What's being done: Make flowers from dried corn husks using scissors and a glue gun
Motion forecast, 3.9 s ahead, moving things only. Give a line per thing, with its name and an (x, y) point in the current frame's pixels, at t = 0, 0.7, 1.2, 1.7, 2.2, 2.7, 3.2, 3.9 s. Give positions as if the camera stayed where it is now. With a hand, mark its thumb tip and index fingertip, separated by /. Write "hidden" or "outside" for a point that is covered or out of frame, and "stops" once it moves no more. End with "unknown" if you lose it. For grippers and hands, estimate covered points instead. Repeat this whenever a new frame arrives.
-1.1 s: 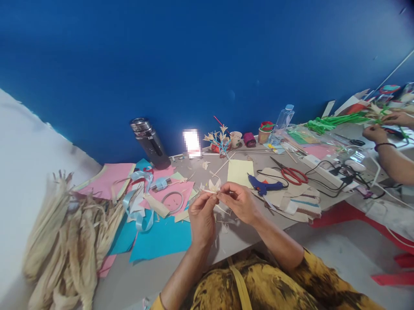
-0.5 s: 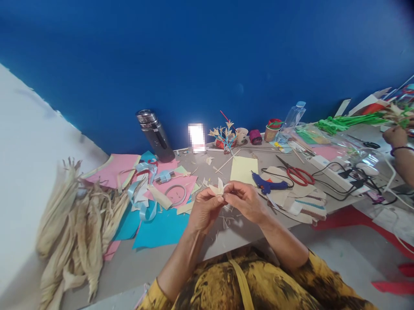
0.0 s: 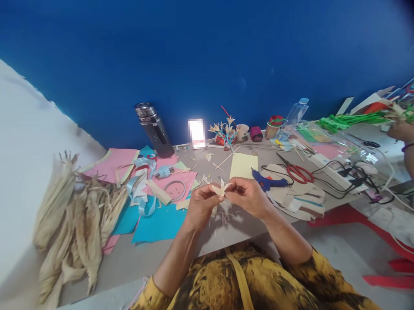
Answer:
small corn husk flower: (221, 189) (212, 187) (211, 177) (217, 180) (220, 186) (220, 184) (223, 185) (215, 182)
left hand: (226, 197)/(222, 196) (213, 187)/(210, 189) (209, 178)/(207, 181) (211, 181)/(214, 184) (218, 188)/(220, 191) (217, 185)/(217, 188) (218, 187)/(222, 189) (215, 182)/(212, 187)
right hand: (225, 195)/(227, 196) (221, 193)/(226, 197) (228, 185)/(225, 191) (229, 180)/(230, 176) (224, 188)/(221, 178) (227, 190)/(229, 176) (230, 186)/(226, 173) (232, 189)/(229, 190)

